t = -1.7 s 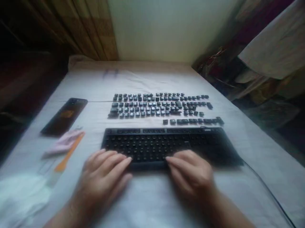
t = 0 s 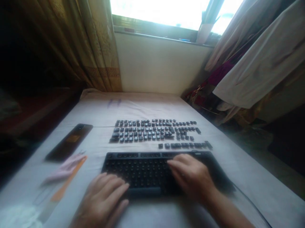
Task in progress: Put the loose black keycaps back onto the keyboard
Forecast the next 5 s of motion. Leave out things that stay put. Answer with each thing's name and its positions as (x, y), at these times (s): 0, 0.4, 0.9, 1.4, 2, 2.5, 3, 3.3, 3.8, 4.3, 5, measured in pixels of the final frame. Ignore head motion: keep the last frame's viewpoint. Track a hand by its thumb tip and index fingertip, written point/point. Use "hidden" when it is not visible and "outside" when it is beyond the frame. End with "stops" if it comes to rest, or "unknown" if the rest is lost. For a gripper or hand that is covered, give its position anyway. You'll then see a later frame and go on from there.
black keycap: (161, 146) (161, 146) (161, 145) (160, 144) (172, 179) (168, 188) stops
left hand: (120, 196)/(127, 186) (121, 197)/(128, 186) (122, 197)/(128, 186) (122, 197)/(128, 186) (125, 196)/(133, 188) (155, 210)/(161, 204) (159, 206)/(167, 197) (158, 207)/(166, 198) (159, 205)/(166, 196) stops
right hand: (174, 164)/(168, 165) (167, 145)/(163, 147) (163, 146)/(160, 143) (161, 145)/(160, 144) (173, 179)/(170, 177) (172, 191)/(169, 189) (170, 191)/(167, 189) (170, 191)/(168, 190) (170, 190)/(167, 188) (172, 190)/(168, 188) (171, 190)/(166, 190)

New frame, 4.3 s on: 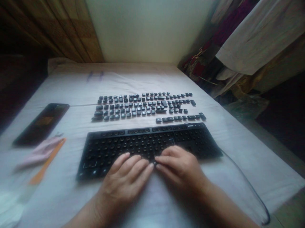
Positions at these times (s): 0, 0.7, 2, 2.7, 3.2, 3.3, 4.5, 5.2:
black keyboard: (150, 147) (150, 147) (141, 150) (128, 153) (125, 154) stops
black keycap: (155, 163) (154, 163) (144, 166) hidden hidden hidden hidden hidden
black keycap: (159, 120) (159, 120) (159, 120) (159, 120) (159, 120) (159, 120) (158, 119) (144, 162)
left hand: (145, 178)/(153, 168) (146, 177)/(152, 168) (132, 176)/(142, 170) (110, 183)/(124, 176) (123, 176)/(134, 170) (122, 176)/(133, 170) (125, 175)/(133, 171) (118, 185)/(130, 178)
right hand: (159, 163)/(155, 161) (159, 163)/(154, 163) (203, 132)/(202, 122) (190, 133)/(187, 122) (179, 111)/(175, 112) (174, 112)/(170, 113) (160, 119)/(158, 119) (147, 162)/(143, 161)

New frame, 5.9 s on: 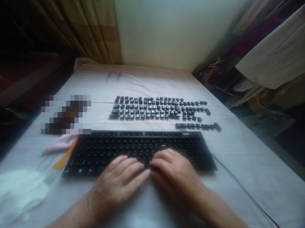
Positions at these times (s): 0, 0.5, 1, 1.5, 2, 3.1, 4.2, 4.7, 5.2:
left hand: (136, 179)/(148, 174) (137, 179)/(147, 173) (137, 179)/(148, 173) (138, 179)/(148, 172) (138, 179)/(148, 173) (137, 178)/(148, 173) (132, 173)/(139, 166) stops
right hand: (154, 168)/(151, 167) (155, 167)/(152, 167) (155, 167)/(152, 167) (154, 168)/(151, 167) (154, 166)/(151, 168) (154, 167)/(150, 168) (187, 139)/(182, 141) (186, 122)/(183, 123) (179, 126)/(176, 124)

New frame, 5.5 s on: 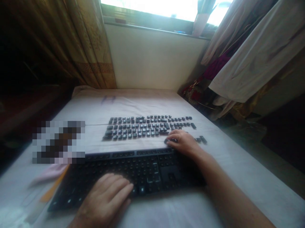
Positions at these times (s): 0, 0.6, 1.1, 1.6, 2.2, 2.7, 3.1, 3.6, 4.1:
black keycap: (167, 141) (163, 142) (163, 142) (162, 142) (163, 141) (156, 172) (153, 187) stops
left hand: (125, 195)/(132, 188) (126, 196)/(134, 188) (126, 196)/(133, 189) (124, 195)/(132, 188) (126, 196)/(133, 189) (127, 197)/(134, 191) (128, 205)/(138, 198) (133, 204)/(144, 197) (139, 204)/(149, 193)
right hand: (168, 142)/(166, 141) (164, 141)/(161, 140) (164, 141)/(162, 142) (163, 142)/(161, 142) (163, 141)/(161, 141) (158, 171)/(155, 171) (155, 187)/(151, 187) (153, 189)/(150, 187) (153, 188)/(150, 187)

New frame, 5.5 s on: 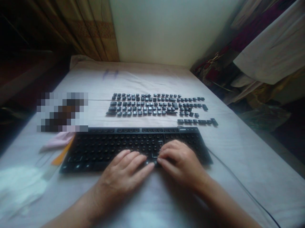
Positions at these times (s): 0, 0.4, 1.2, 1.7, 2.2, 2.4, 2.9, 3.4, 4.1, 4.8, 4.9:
black keycap: (181, 122) (181, 122) (181, 122) (181, 122) (181, 122) (181, 122) (181, 122) (180, 121) (181, 118) (165, 160) (164, 161)
left hand: (142, 173)/(153, 166) (142, 173)/(152, 167) (143, 174)/(153, 166) (142, 173)/(152, 166) (142, 173)/(152, 166) (143, 175)/(152, 167) (138, 170)/(149, 163) (136, 168)/(148, 162) (136, 169)/(149, 163) (150, 177)/(160, 171) (151, 176)/(162, 171)
right hand: (160, 157)/(160, 162) (160, 157)/(160, 162) (160, 158)/(161, 163) (159, 159)/(160, 163) (162, 158)/(164, 163) (162, 158)/(163, 163) (184, 130)/(180, 132) (183, 121)/(179, 119) (183, 119)/(181, 118) (168, 162)/(165, 161) (168, 162)/(165, 161)

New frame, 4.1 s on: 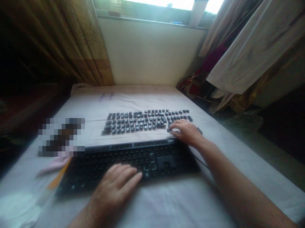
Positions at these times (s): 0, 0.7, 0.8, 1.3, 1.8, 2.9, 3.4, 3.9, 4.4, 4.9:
black keycap: (170, 130) (156, 172) (155, 174) (155, 173) (156, 173) (156, 174) (156, 174) (154, 174) (154, 174) hidden
left hand: (129, 184)/(141, 177) (141, 189)/(151, 184) (142, 189)/(153, 184) (146, 187)/(153, 178) (145, 187)/(152, 177) (146, 186)/(153, 178) (146, 186)/(153, 179) (144, 185)/(153, 179) (141, 183)/(153, 178) (141, 182)/(151, 176)
right hand: (171, 132)/(169, 131) (158, 174)/(156, 173) (158, 174)/(156, 173) (158, 175)/(155, 174) (158, 173)/(156, 172) (159, 169)/(164, 174) (159, 169)/(164, 174) (164, 159)/(166, 166) (185, 142)/(185, 141) (184, 142)/(181, 141)

